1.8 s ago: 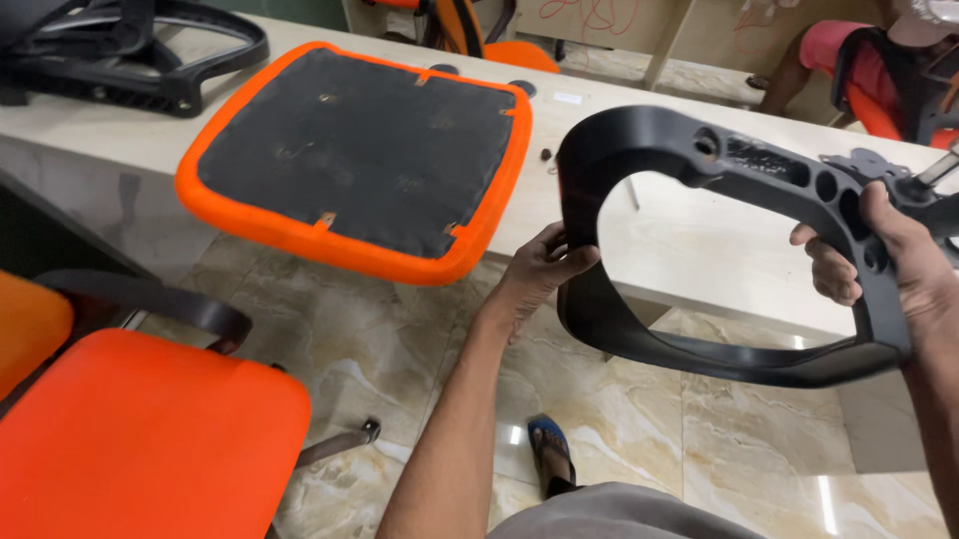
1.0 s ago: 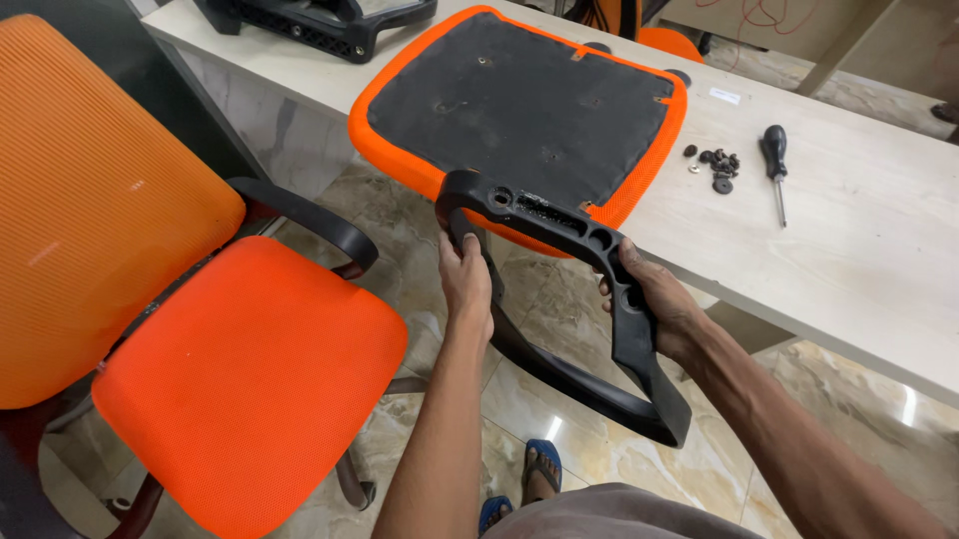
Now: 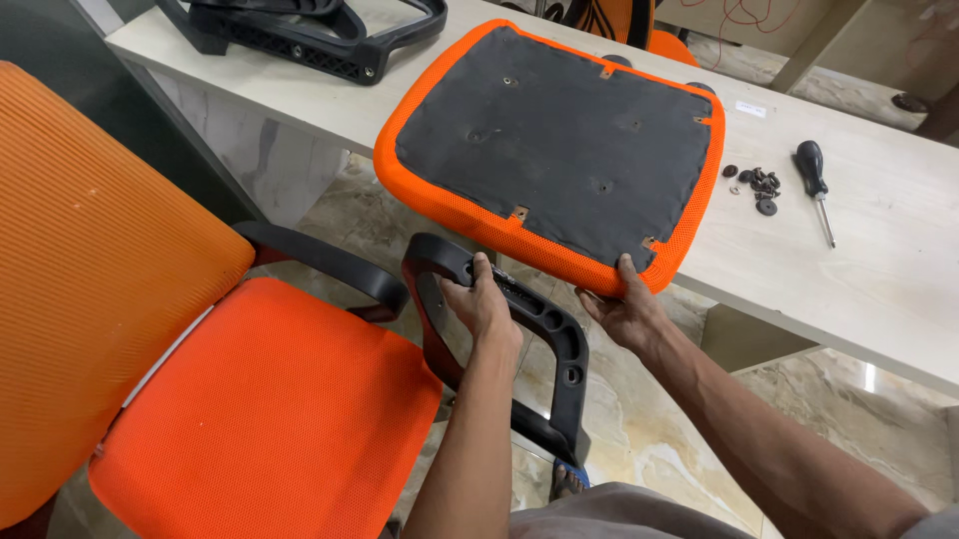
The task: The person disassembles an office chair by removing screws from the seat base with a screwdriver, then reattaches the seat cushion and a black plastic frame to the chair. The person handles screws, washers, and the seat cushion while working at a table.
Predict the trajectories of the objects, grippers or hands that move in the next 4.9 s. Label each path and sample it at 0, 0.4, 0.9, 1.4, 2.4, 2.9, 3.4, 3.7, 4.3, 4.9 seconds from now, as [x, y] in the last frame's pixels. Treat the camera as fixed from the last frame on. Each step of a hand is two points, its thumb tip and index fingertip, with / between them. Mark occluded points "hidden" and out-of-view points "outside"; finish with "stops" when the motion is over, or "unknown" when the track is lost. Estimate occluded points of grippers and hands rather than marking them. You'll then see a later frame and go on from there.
black plastic loop armrest: [536, 311] [507, 313] [512, 314] [501, 304] [556, 265] [567, 247] [548, 263] [549, 286] [540, 312] [552, 315]
orange seat cushion with black underside: [554, 147] [586, 152] [556, 139] [579, 136] [542, 127] [542, 127] [542, 127] [542, 127] [553, 124] [512, 132]
left hand: [478, 258]/[448, 268] [448, 257]/[427, 267] [439, 271]/[409, 297] [417, 272]/[398, 293] [467, 231]/[455, 243] [485, 199]/[475, 215] [544, 203]/[505, 196] [572, 271]/[533, 269] [543, 295]/[515, 317] [552, 298]/[524, 324]
right hand: [626, 254]/[602, 267] [721, 255]/[721, 278] [685, 206]/[692, 220] [720, 191]/[742, 215] [618, 278]/[590, 303] [607, 298]/[596, 300] [588, 280]/[582, 287] [581, 291]/[575, 291] [587, 209]/[577, 226] [585, 176]/[566, 205]

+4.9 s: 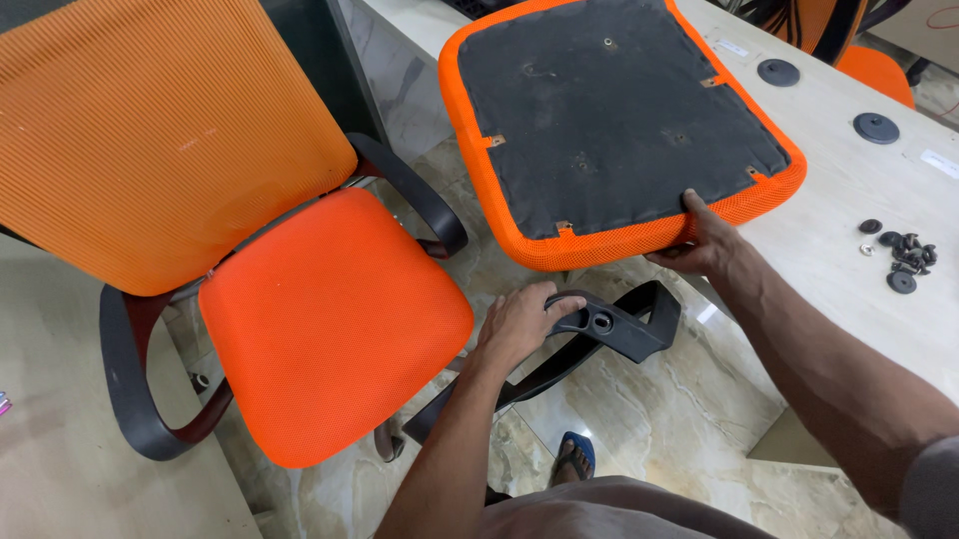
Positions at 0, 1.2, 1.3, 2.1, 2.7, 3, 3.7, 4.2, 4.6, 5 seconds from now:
black plastic loop armrest: [577, 317] [568, 306] [558, 309] [570, 326] [556, 329] [552, 320] [606, 306] [603, 262] [604, 254] [628, 244]
orange seat cushion with black underside: [617, 123] [661, 167] [651, 159] [611, 144] [651, 160] [695, 170] [669, 178] [669, 178] [669, 178] [670, 168]
left hand: [582, 300]/[549, 315] [567, 289]/[539, 293] [560, 291]/[531, 302] [579, 309]/[535, 325] [573, 316]/[552, 306] [574, 308]/[522, 304] [649, 314]/[623, 287] [507, 198]/[481, 185] [491, 175]/[491, 191] [531, 189]/[508, 198]
right hand: [688, 193]/[658, 218] [716, 287]/[673, 294] [702, 282]/[660, 293] [680, 223]/[651, 243] [686, 248]/[667, 247] [699, 277]/[672, 285] [658, 312]/[630, 348] [651, 293]/[634, 331] [653, 284]/[636, 322] [679, 269]/[690, 305]

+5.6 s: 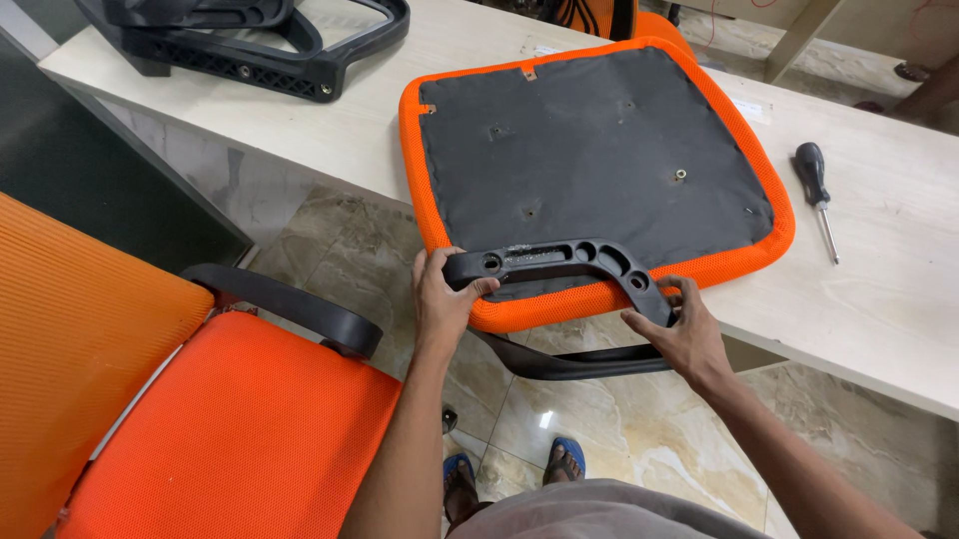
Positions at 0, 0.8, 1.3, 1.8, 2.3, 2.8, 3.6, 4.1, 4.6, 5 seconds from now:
black plastic loop armrest: [575, 256] [567, 240] [567, 239] [534, 249] [535, 241] [536, 234] [522, 237] [532, 246] stops
left hand: [502, 282]/[461, 254] [498, 270]/[452, 225] [496, 263]/[453, 222] [459, 260]/[422, 222] [460, 255]/[420, 216] [458, 246]/[414, 200] [420, 219]/[384, 240] [434, 233]/[391, 265] stops
right hand: [623, 313]/[663, 285] [619, 296]/[647, 273] [697, 249]/[686, 282] [639, 305]/[636, 320] [607, 345]/[643, 346] [611, 334]/[649, 319] [549, 276]/[556, 226] [560, 283]/[562, 234] [555, 284]/[558, 236] [564, 302]/[585, 236]

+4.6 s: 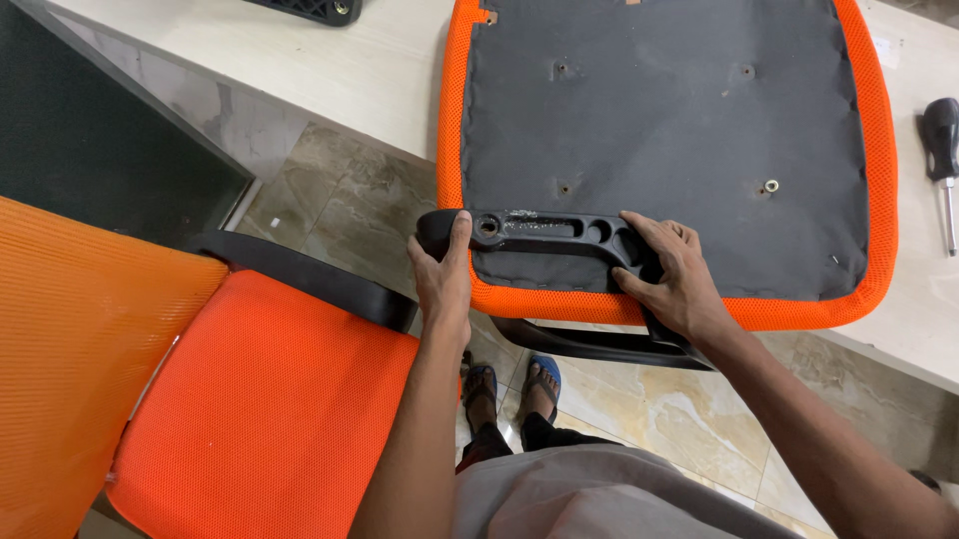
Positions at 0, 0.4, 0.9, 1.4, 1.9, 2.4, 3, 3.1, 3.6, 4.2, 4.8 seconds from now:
black plastic loop armrest: [586, 232] [589, 228] [591, 221] [594, 220] [593, 217] [592, 223] [589, 219] [589, 218] [590, 224] [587, 210] [574, 196]
left hand: [465, 214]/[418, 235] [465, 210]/[412, 238] [499, 224]/[415, 247] [501, 229]/[419, 253] [504, 246]/[473, 274] [496, 243]/[470, 270] [491, 242]/[477, 256] [482, 243]/[473, 266] [453, 204]/[409, 201] [693, 251]/[653, 228] [661, 225]/[629, 203]
right hand: [615, 278]/[623, 216] [625, 303]/[660, 221] [642, 307]/[671, 237] [644, 301]/[673, 233] [636, 297]/[673, 231] [644, 324]/[676, 259] [640, 321]/[674, 254] [640, 321]/[674, 252] [640, 327]/[674, 256] [653, 324]/[678, 245] [908, 152]/[911, 145]

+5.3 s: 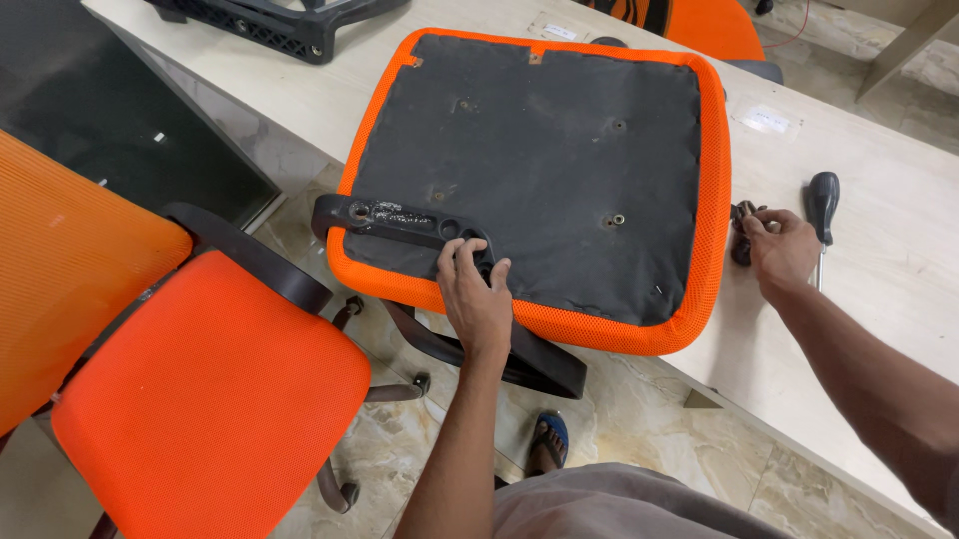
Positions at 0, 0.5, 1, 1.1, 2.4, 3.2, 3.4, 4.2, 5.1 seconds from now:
dark metal screw: hidden hidden [749, 224] [746, 224] [598, 228] [496, 279] [482, 279] hidden hidden
left hand: [509, 263]/[483, 246] [508, 265]/[486, 249] [507, 262]/[458, 242] [506, 261]/[454, 243] [502, 269]/[470, 251] [503, 324]/[479, 251] stops
right hand: [747, 221]/[756, 218] [742, 224]/[751, 225] [748, 227]/[755, 230] [742, 228]/[757, 228] [626, 218]/[625, 209] [500, 268]/[497, 265] [486, 280]/[488, 268] [473, 278]/[497, 270] [477, 272]/[494, 271]

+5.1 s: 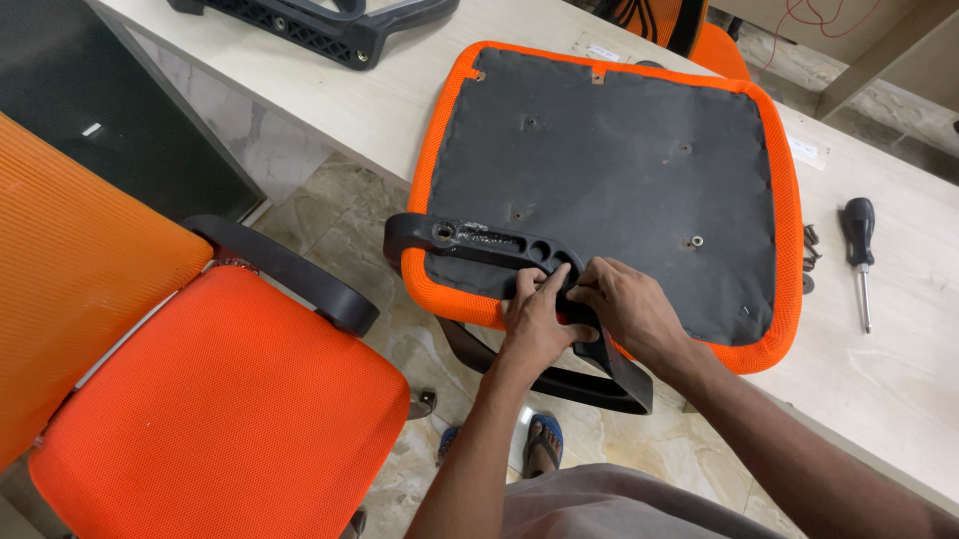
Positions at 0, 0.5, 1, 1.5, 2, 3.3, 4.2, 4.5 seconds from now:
right hand: [578, 290]/[593, 289] [582, 303]/[581, 280] [573, 301]/[584, 266] [573, 292]/[594, 288] [586, 298]/[581, 278] [572, 291]/[592, 284] [576, 294]/[589, 283] [575, 293]/[576, 282]

